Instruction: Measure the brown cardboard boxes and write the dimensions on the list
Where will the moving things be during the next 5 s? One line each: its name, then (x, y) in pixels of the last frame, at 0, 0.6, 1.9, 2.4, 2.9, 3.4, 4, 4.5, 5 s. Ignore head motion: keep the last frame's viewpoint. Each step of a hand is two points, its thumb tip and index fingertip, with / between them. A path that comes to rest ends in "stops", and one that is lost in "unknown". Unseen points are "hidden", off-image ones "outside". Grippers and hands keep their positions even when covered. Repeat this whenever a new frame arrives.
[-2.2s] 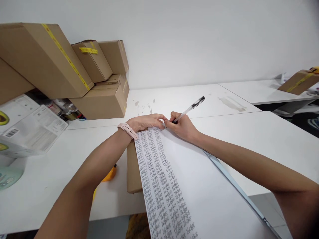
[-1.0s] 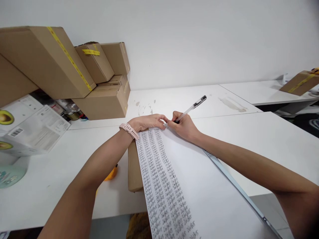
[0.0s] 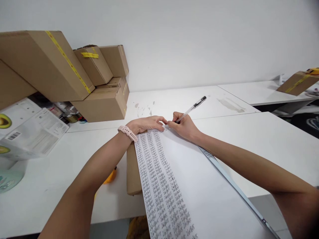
clear pen with black cap: (188, 110) (189, 110) (189, 111) (190, 110) (190, 110) (189, 110) (190, 110) (227, 117) (207, 146)
handwritten paper list: (191, 189) (191, 190) (190, 190) (191, 191) (191, 191) (191, 191) (191, 191) (188, 185) (185, 180)
right hand: (168, 124)/(177, 125) (170, 125)/(177, 125) (170, 125)/(178, 125) (172, 124)/(179, 124) (172, 124)/(179, 124) (172, 124)/(179, 124) (172, 124)/(179, 124) (191, 110)/(196, 115) (213, 146)/(205, 143)

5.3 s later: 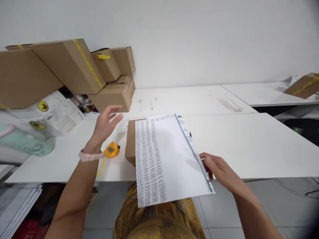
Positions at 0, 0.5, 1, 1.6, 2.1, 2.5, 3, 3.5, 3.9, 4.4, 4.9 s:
handwritten paper list: (169, 157) (225, 135) (211, 144) stops
yellow tape measure: (112, 150) (112, 149) (119, 137) (143, 145) (107, 133) (111, 132) (109, 133) (108, 135) (107, 138) (104, 150) (133, 142)
brown cardboard box with yellow tape: (131, 142) (131, 142) (131, 142) (131, 142) (131, 142) (131, 142) (131, 142) (131, 142) (131, 142) (131, 142) (151, 125)
left hand: (125, 117)/(123, 111) (120, 154)/(110, 142) (116, 139)/(127, 123) (141, 145)/(151, 131) (107, 128)/(117, 126) (112, 128)/(122, 125) (111, 130)/(122, 126) (109, 132)/(121, 127) (108, 136)/(121, 130) (99, 153)/(115, 140) (135, 151)/(135, 133)
right hand: (201, 154)/(197, 163) (230, 153)/(237, 152) (196, 136)/(189, 145) (159, 135)/(164, 146) (187, 121)/(192, 130) (179, 123)/(183, 132) (177, 124)/(182, 132) (175, 123)/(182, 132) (175, 123)/(182, 132) (168, 121)/(168, 121) (151, 136)/(147, 129)

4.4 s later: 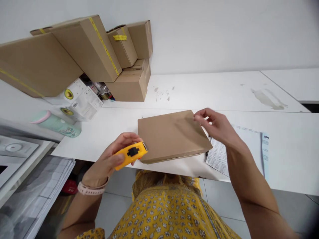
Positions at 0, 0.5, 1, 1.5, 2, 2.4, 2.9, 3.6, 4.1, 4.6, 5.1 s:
yellow tape measure: (131, 154) (161, 149) (166, 147) (167, 169) (168, 174) (157, 168) (138, 140) (162, 162) (166, 170) (167, 169) (132, 158)
brown cardboard box with yellow tape: (173, 135) (171, 122) (172, 124) (172, 124) (172, 124) (172, 124) (175, 123) (176, 118) (176, 113) (176, 113) (170, 125)
left hand: (126, 155)/(138, 140) (161, 157)/(158, 135) (168, 150)/(160, 123) (166, 160)/(172, 154) (169, 166)/(173, 160) (155, 163)/(161, 155) (139, 139)/(140, 131) (165, 162)/(170, 148) (169, 170)/(174, 157) (168, 169)/(175, 157) (130, 164)/(136, 144)
right hand: (195, 122)/(193, 120) (171, 135)/(166, 126) (176, 122)/(174, 122) (181, 103)/(179, 106) (180, 104)/(178, 108) (184, 97)/(182, 101) (197, 144)/(200, 129) (201, 102)/(193, 102) (193, 97)/(185, 93) (192, 99)/(182, 94) (177, 120)/(181, 109)

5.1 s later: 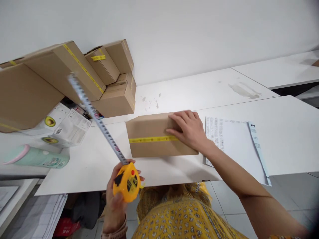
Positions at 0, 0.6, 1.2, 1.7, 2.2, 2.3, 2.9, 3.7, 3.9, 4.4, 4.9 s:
clear pen with black cap: (205, 149) (205, 149) (205, 149) (205, 149) (205, 149) (205, 149) (205, 149) (215, 153) (218, 155) hidden (198, 114)
handwritten paper list: (234, 146) (234, 146) (234, 146) (230, 147) (221, 121) (172, 130) (165, 139) (169, 138) (172, 147) (173, 157) (181, 159)
yellow tape measure: (127, 183) (159, 196) (145, 184) (121, 165) (122, 163) (120, 163) (117, 168) stops
brown cardboard box with yellow tape: (162, 135) (135, 153) stops
left hand: (124, 191)/(130, 164) (160, 213)/(166, 181) (145, 190)/(132, 161) (126, 164)/(111, 155) (126, 163)/(116, 154) (127, 163)/(115, 154) (147, 148)/(142, 132) (165, 103)/(164, 103) (167, 108)/(166, 106) (169, 112)/(166, 112) (171, 112)/(164, 114)
right hand: (168, 128)/(169, 117) (220, 124)/(212, 117) (206, 157)/(203, 153) (256, 154)/(262, 157) (246, 128)/(254, 123) (200, 127)/(202, 118) unknown

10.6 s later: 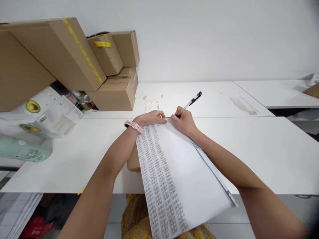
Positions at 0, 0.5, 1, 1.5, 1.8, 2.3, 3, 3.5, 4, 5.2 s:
clear pen with black cap: (186, 106) (187, 106) (187, 106) (210, 111) (191, 105) (188, 106) (188, 106) (207, 110) (249, 183) (211, 164)
handwritten paper list: (178, 176) (178, 176) (179, 176) (178, 174) (179, 177) (179, 175) (179, 175) (178, 174) (190, 179) (216, 176)
left hand: (168, 123)/(166, 121) (168, 123)/(165, 121) (168, 123)/(165, 121) (168, 123)/(166, 122) (168, 123)/(165, 121) (170, 123)/(163, 122) (170, 123)/(163, 122) (170, 123)/(164, 122) (166, 116)/(164, 112) (132, 197)/(125, 155)
right hand: (173, 117)/(177, 118) (174, 117)/(177, 117) (174, 116)/(177, 117) (181, 111)/(186, 113) (174, 114)/(179, 117) (173, 116)/(178, 118) (174, 116)/(178, 118) (185, 107)/(188, 112) (210, 155)/(224, 158) unknown

